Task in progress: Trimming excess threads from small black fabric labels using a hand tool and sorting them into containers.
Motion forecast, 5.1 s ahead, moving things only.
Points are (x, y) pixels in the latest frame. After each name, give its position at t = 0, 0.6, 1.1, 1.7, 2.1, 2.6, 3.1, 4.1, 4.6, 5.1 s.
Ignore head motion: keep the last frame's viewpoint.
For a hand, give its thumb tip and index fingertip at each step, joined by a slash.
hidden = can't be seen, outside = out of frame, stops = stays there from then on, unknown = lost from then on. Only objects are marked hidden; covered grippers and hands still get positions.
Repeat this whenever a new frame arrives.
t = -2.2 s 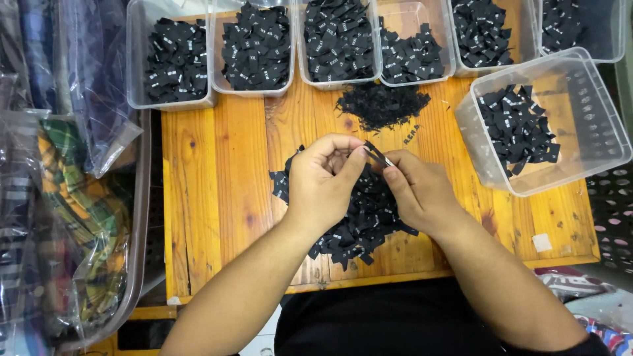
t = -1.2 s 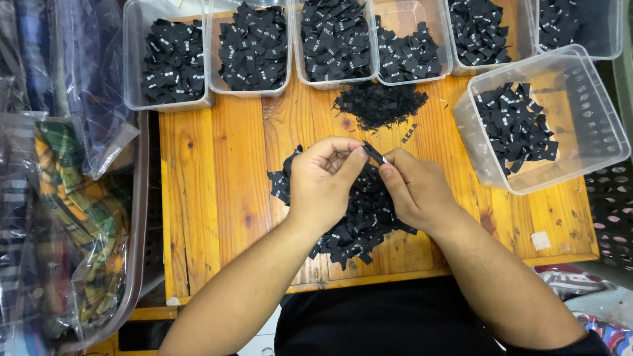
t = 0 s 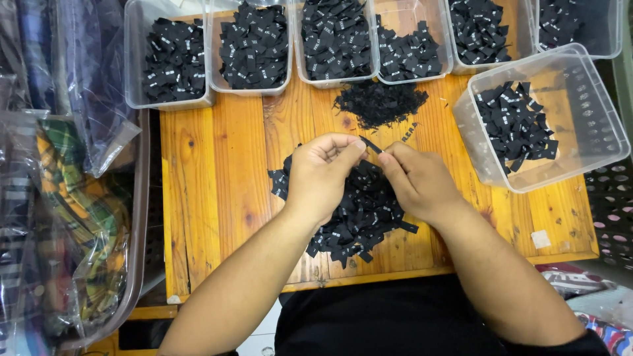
black thread snips: (378, 150) (391, 156) (398, 145) (330, 157) (377, 144) (439, 121) (441, 122) (473, 121) (407, 145) (403, 142)
small black fabric label: (361, 141) (335, 124) (346, 127) hidden hidden hidden hidden hidden hidden hidden
small black fabric label: hidden hidden hidden hidden hidden (381, 165) (382, 157) (386, 137) (387, 135) (394, 131)
left hand: (360, 144)/(364, 141) (330, 124)/(333, 116) (336, 136)/(335, 111) (446, 127)/(446, 111) (399, 101)/(408, 84) (383, 171)/(387, 164) (376, 169)/(379, 166) (378, 143)/(387, 130) (383, 140)/(389, 130) (390, 139)/(394, 131)
right hand: (386, 153)/(384, 171) (393, 162)/(400, 161) (392, 148)/(399, 149) (363, 164)/(377, 164) (357, 155)/(369, 141) (430, 119)/(415, 115) (434, 116)/(415, 110) (473, 135)/(477, 127) (425, 147)/(390, 148) (414, 144)/(395, 157)

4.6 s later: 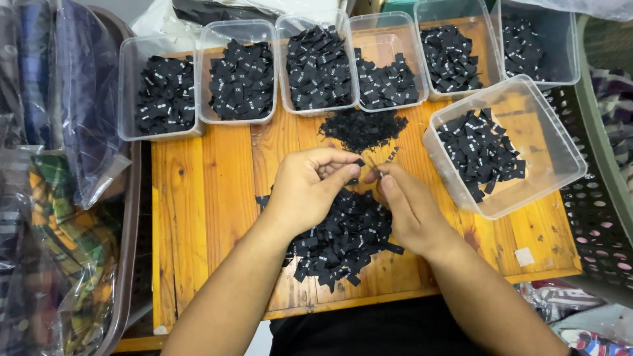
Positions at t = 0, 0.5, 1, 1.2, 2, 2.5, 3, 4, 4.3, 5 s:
black thread snips: (379, 172) (377, 169) (381, 160) (379, 161) (374, 164) (382, 158) (375, 164) (370, 162) (367, 158) (390, 158)
small black fabric label: (359, 163) (365, 160) (362, 155) (362, 153) (363, 154) (362, 151) (365, 156) (362, 154) stops
left hand: (356, 169)/(361, 158) (361, 167)/(365, 160) (360, 161)/(360, 151) (362, 157)/(360, 149) (362, 157)/(364, 152) (361, 156)/(363, 148) (364, 160)/(366, 154) (361, 157)/(363, 155) (359, 154)/(360, 150) (366, 154)/(361, 146)
right hand: (395, 175)/(364, 175) (386, 171)/(371, 183) (391, 164)/(372, 183) (388, 168)/(374, 188) (383, 168)/(374, 187) (391, 158)/(377, 179) (382, 166)/(375, 184) (376, 166)/(371, 182) (374, 160)/(372, 180) (368, 163)/(370, 157)

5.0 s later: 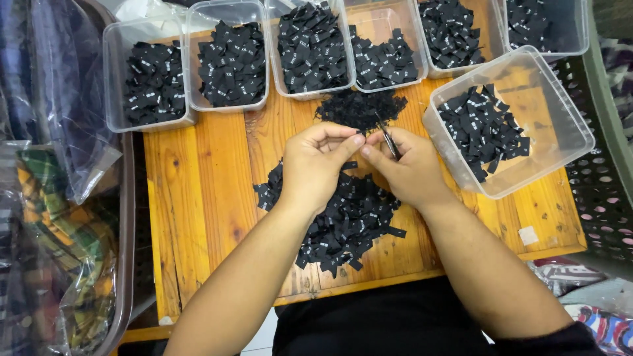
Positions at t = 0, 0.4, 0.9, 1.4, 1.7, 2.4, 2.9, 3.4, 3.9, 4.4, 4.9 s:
black thread snips: (389, 140) (396, 133) (392, 136) (389, 139) (395, 136) (392, 138) (397, 137) (408, 139) (407, 131) (406, 129) (400, 139)
small black fabric label: (359, 133) (343, 117) (350, 121) (358, 141) (363, 140) (363, 142) (330, 107) (364, 133) (370, 140) (367, 136) (370, 144)
left hand: (363, 137)/(358, 130) (339, 117)/(346, 116) (345, 125)/(348, 120) (352, 136)/(354, 125) (359, 138)/(357, 128) (365, 147)/(366, 137) (329, 108)/(339, 129) (355, 137)/(356, 116) (365, 147)/(366, 125) (357, 142)/(361, 136) (365, 147)/(365, 138)
right hand: (366, 146)/(367, 141) (372, 136)/(373, 136) (371, 139)/(373, 137) (369, 149)/(368, 138) (370, 143)/(371, 135) (368, 141)/(370, 137) (376, 137)/(376, 133) (388, 136)/(383, 123) (375, 138)/(380, 133) (384, 140)/(378, 135) (374, 143)/(375, 136)

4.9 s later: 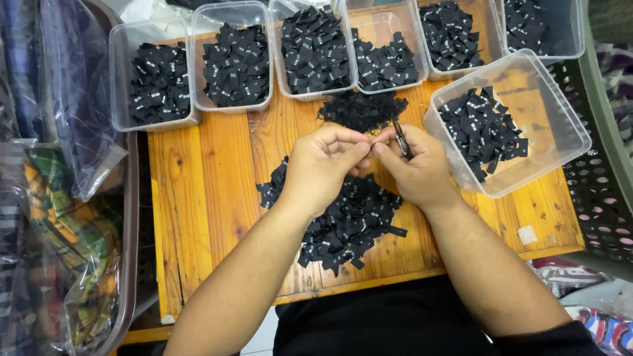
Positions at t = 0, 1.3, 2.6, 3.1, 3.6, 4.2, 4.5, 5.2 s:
black thread snips: (402, 139) (380, 143) (368, 141) (403, 136) (450, 155) (523, 146) (432, 162) (405, 152)
small black fabric label: (372, 144) (365, 133) (364, 137) (364, 135) (399, 154) hidden hidden hidden
small black fabric label: (353, 165) (353, 165) (353, 165) (353, 165) (353, 165) (354, 166) (354, 163) (357, 153)
left hand: (368, 147)/(368, 138) (359, 136)/(362, 130) (358, 136)/(362, 134) (359, 142)/(363, 131) (351, 143)/(358, 137) (349, 164)/(352, 164) (344, 162)/(342, 166) (352, 156)/(357, 150)
right hand: (376, 143)/(377, 137) (388, 146)/(367, 164) (373, 140)/(369, 171) (382, 141)/(377, 139) (415, 155)/(419, 152) (516, 137)/(536, 105) (413, 162)/(412, 138) (388, 151)/(382, 141)

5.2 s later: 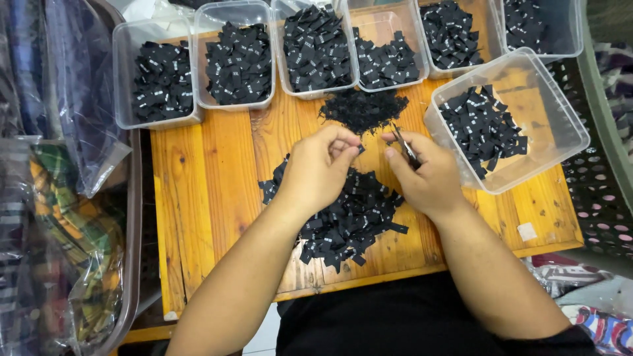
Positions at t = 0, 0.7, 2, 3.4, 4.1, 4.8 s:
black thread snips: (407, 148) (401, 146) (374, 144) (410, 137) (410, 135) (405, 149)
small black fabric label: (359, 149) (365, 147) (364, 134) (380, 146) (378, 139) (372, 144)
left hand: (355, 153)/(359, 146) (361, 147)/(369, 135) (360, 137)/(362, 129) (383, 156)/(374, 146) (374, 148)/(374, 139) (365, 141)/(367, 136)
right hand: (390, 148)/(384, 137) (375, 159)/(377, 147) (378, 153)/(367, 172) (387, 138)/(382, 145) (385, 134)/(384, 132) (376, 141)/(376, 138)

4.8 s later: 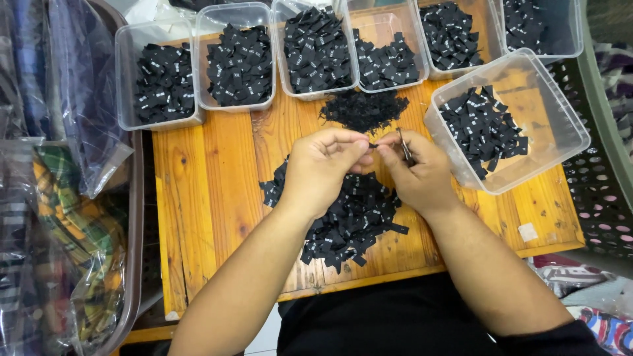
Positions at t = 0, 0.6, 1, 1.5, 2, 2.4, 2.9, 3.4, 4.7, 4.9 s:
black thread snips: (405, 150) (412, 147) (437, 155) (405, 146) (403, 147) (397, 153) (398, 143) (405, 133) (374, 144) (372, 146)
small black fabric label: (373, 145) (346, 126) hidden hidden hidden hidden hidden hidden hidden hidden
small black fabric label: hidden hidden hidden hidden hidden (318, 156) (369, 159) (382, 148) (361, 138) (362, 139)
left hand: (366, 143)/(368, 137) (343, 136)/(342, 120) (193, 88)/(198, 86) (275, 142)/(286, 133) (295, 162)/(292, 161) (313, 152)/(313, 149) (365, 151)/(370, 150) (366, 148)/(379, 154) (354, 142)/(358, 141) (357, 143)/(359, 141)
right hand: (377, 142)/(377, 139) (388, 144)/(387, 129) (412, 154)/(414, 141) (386, 143)/(384, 129) (385, 146)/(381, 133) (372, 157)/(368, 145) (383, 153)/(379, 157) (391, 145)/(382, 157) (382, 147)/(371, 166) (379, 150)/(375, 170)

